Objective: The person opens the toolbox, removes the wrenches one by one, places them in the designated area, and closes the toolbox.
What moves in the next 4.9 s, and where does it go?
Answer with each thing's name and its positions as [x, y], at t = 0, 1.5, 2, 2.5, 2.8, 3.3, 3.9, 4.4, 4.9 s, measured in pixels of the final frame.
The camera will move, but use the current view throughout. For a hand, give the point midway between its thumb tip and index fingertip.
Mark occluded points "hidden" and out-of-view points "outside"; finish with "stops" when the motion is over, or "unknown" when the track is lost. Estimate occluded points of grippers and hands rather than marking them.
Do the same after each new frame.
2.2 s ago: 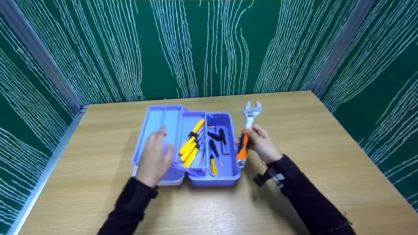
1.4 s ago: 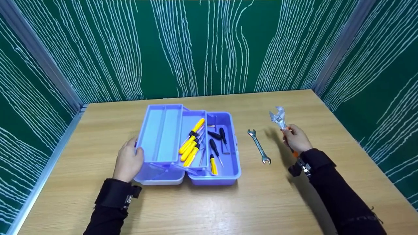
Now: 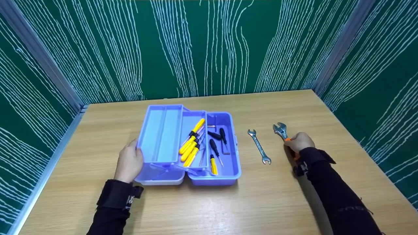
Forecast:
purple toolbox with white lid: [189, 146] [189, 146] [189, 146] [189, 146] [189, 146] [189, 145] [189, 144] [190, 142] [196, 140]
left hand: [146, 141] [147, 141] [138, 143] [150, 157] [150, 159] [147, 154] [148, 148] [151, 136] [161, 126]
right hand: [297, 141] [241, 137] stops

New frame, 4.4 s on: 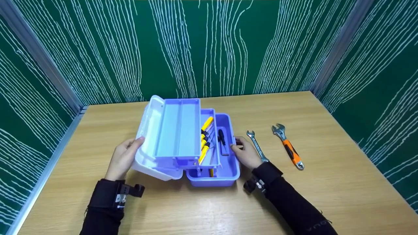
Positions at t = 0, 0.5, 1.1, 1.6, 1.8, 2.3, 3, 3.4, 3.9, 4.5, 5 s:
purple toolbox with white lid: [189, 144] [195, 141] [208, 140] [209, 141] [211, 142] stops
left hand: [150, 137] [160, 128] [199, 128] [230, 139] [238, 144] [246, 151] unknown
right hand: [240, 140] [240, 140] [242, 139] [242, 138] [242, 138] [243, 138] [243, 142] [241, 145] [248, 143] [252, 135] [246, 133]

